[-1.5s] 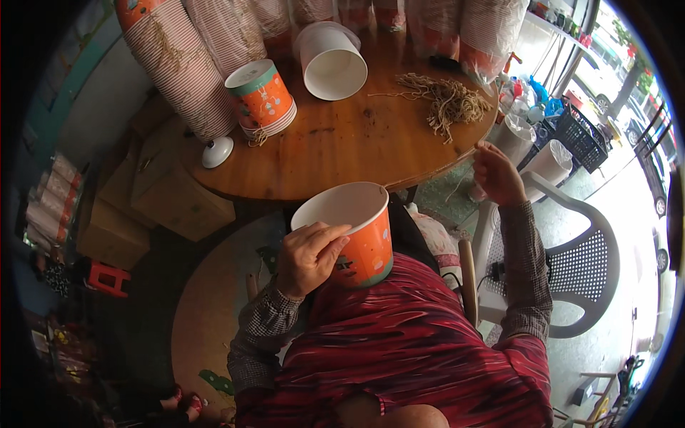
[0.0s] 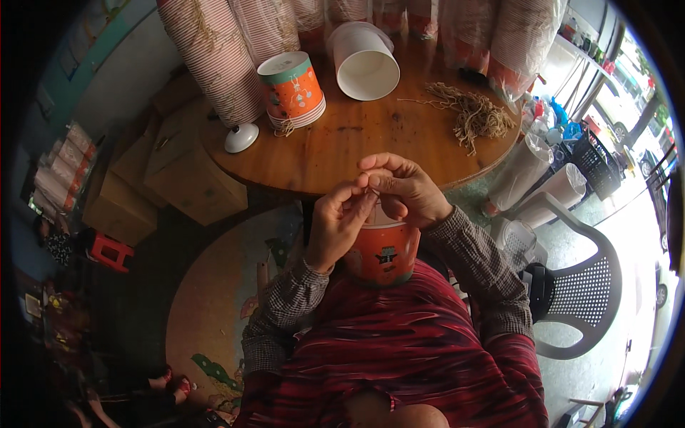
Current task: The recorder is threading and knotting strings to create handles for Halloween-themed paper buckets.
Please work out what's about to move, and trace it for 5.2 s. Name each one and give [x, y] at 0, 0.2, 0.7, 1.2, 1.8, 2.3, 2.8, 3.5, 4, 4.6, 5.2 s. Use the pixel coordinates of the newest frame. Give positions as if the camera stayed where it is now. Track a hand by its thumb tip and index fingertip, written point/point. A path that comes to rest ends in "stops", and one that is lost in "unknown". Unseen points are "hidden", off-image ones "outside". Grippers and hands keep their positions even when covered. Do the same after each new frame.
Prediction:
tan twine string: [372, 196] [368, 186] [362, 180] [361, 178] [357, 172] [350, 189] [348, 185] [353, 189] [353, 186] [351, 192] [354, 201]
left hand: [372, 197]/[372, 191] [362, 191]/[368, 192] [351, 184]/[352, 171] [352, 186]/[352, 180] [341, 179]/[346, 185] [348, 187]/[346, 192] [342, 188]/[340, 192] [349, 187]/[342, 188] [348, 184]/[346, 189] [347, 185]/[343, 186] [354, 183]/[350, 203]
right hand: [376, 179]/[364, 166] [385, 168]/[377, 158] [384, 166]/[378, 157] [387, 164]/[380, 154] [386, 158]/[382, 152] [356, 186]/[349, 179] [364, 179]/[359, 178] [361, 188]/[361, 191] [364, 183]/[365, 188] [358, 191]/[358, 194] [357, 197]/[361, 201]

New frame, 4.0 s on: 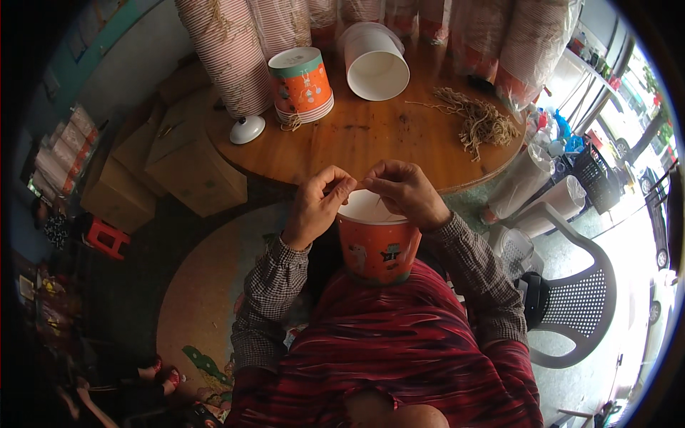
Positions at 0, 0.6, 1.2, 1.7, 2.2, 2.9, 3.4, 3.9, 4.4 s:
tan twine string: [359, 183] [357, 188] [359, 197] [357, 190] [359, 189] [363, 185] [362, 188] [364, 185] [365, 182]
left hand: [354, 180]/[351, 185] [353, 182]/[349, 181] [360, 180]/[354, 200] [356, 179]/[352, 186] [355, 181]/[353, 184] [356, 183]/[352, 184] [361, 188]/[355, 188] [362, 182]/[356, 181] [358, 181]/[357, 177]
right hand: [370, 180]/[370, 185] [364, 188]/[363, 191] [362, 193]/[365, 199] [365, 189]/[364, 189] [366, 188]/[366, 188] [373, 177]/[373, 187] [370, 185]/[371, 188] [372, 181]/[374, 192] [371, 183]/[372, 186]

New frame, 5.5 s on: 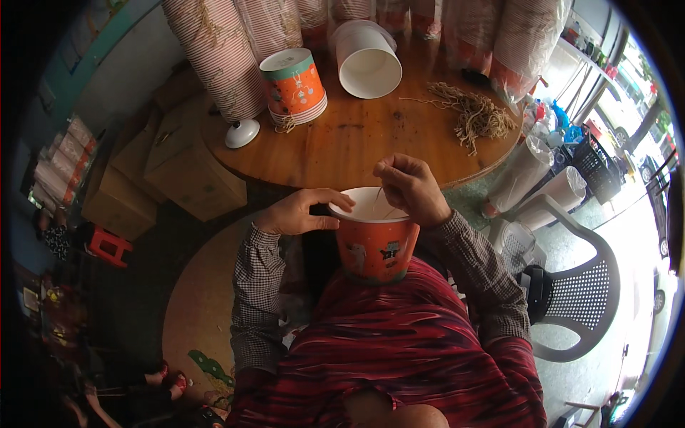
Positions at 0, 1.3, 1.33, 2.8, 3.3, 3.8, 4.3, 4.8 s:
tan twine string: [380, 190] [376, 217] [376, 217] [374, 222] [371, 210] [379, 204] stops
left hand: [342, 221]/[351, 206] [363, 220]/[373, 206] [364, 220]/[372, 206] [372, 222]/[374, 201] [373, 200]/[374, 195] [376, 201]/[375, 199] [381, 206]/[384, 199] [369, 200]/[373, 204]
right hand: [382, 164]/[381, 174] [389, 231]/[393, 226] [388, 231]/[393, 225] [393, 229]/[393, 215] [381, 213]/[380, 208] [383, 191]/[384, 192] [382, 195]/[378, 193] [385, 187]/[367, 181]

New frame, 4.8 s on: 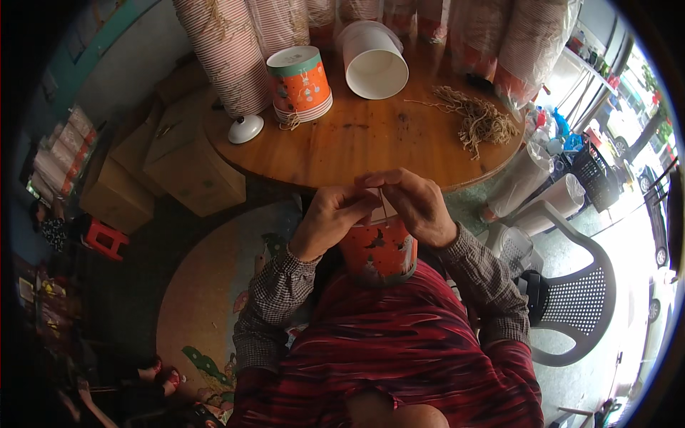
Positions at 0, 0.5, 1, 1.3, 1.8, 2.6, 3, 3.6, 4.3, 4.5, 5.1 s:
tan twine string: [383, 204] [382, 211] [380, 199] [391, 207] [396, 204] [388, 201] [379, 222] [384, 212] [387, 212] [386, 210] [380, 212]
right hand: [393, 187]/[375, 180] [397, 175]/[387, 169] [390, 207]/[389, 201] [409, 175]/[407, 177] [418, 182]/[418, 182] [396, 201]/[392, 194] [391, 211]/[381, 205] [389, 209]/[390, 205] [397, 203]/[398, 201] [396, 198]/[398, 198] [388, 203]/[389, 198]

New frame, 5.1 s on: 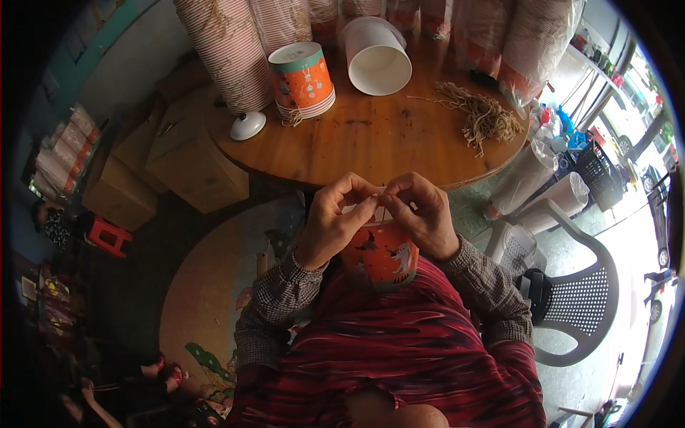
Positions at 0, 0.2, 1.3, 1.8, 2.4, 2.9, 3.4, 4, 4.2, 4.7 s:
orange Halloween paper bucket: [380, 243] [380, 243] [383, 244] [376, 243] [377, 244] [378, 240] [385, 240] [391, 238] [392, 238] [400, 234]
tan twine string: [382, 210] [382, 211] [380, 206] [373, 212] [378, 211] [378, 202] [378, 210] [390, 197] [389, 199] [409, 187]
left hand: [374, 197]/[377, 196] [373, 197]/[375, 196] [373, 200]/[372, 194] [369, 201]/[376, 203] [374, 200]/[381, 196] [368, 196]/[370, 193] [372, 200]/[372, 194] [385, 202]/[392, 189] [387, 207]/[388, 194] [385, 211]/[382, 206]
right hand: [390, 200]/[391, 195] [389, 202]/[389, 198] [387, 206]/[393, 199] [382, 205]/[381, 198] [390, 200]/[386, 194] [393, 209]/[393, 205] [394, 224]/[389, 220] [401, 201]/[399, 176] [400, 208]/[398, 178] [442, 163]/[436, 140]

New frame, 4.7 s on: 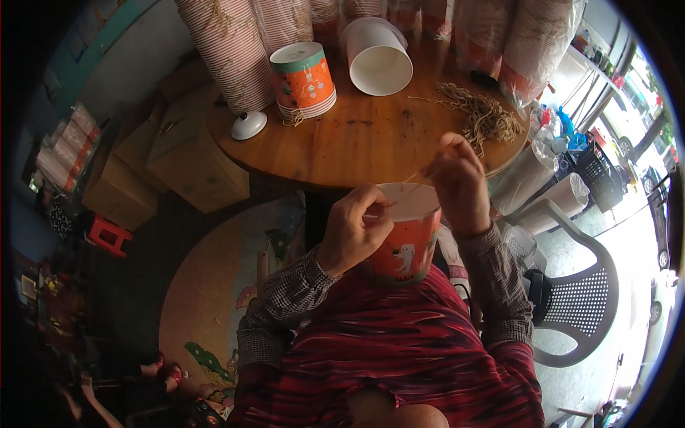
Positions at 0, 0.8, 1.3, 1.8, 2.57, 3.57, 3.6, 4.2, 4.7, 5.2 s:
orange Halloween paper bucket: [400, 233] [396, 235] [400, 236] [399, 237] [396, 203] [398, 190] [399, 191] [398, 214] [400, 185] [389, 196]
tan twine string: [410, 186] [420, 220] [414, 234] [415, 226] [365, 187] [370, 158] [370, 159] [333, 199] [350, 155] [333, 164]
left hand: [385, 211]/[383, 205] [403, 226]/[412, 220] [398, 230]/[411, 224] [399, 228]/[408, 224] [360, 179]/[364, 171] [404, 225]/[408, 202] [399, 221]/[404, 201] [337, 164]/[349, 141] [348, 168]/[342, 155] [328, 159]/[325, 155]
right hand: [443, 162]/[437, 140] [442, 261]/[433, 251] [429, 251]/[417, 244] [436, 249]/[426, 248] [465, 215]/[465, 200] [460, 209]/[457, 212] [461, 209]/[456, 212] [457, 210]/[451, 216] [459, 209]/[452, 213] [447, 221]/[445, 224]

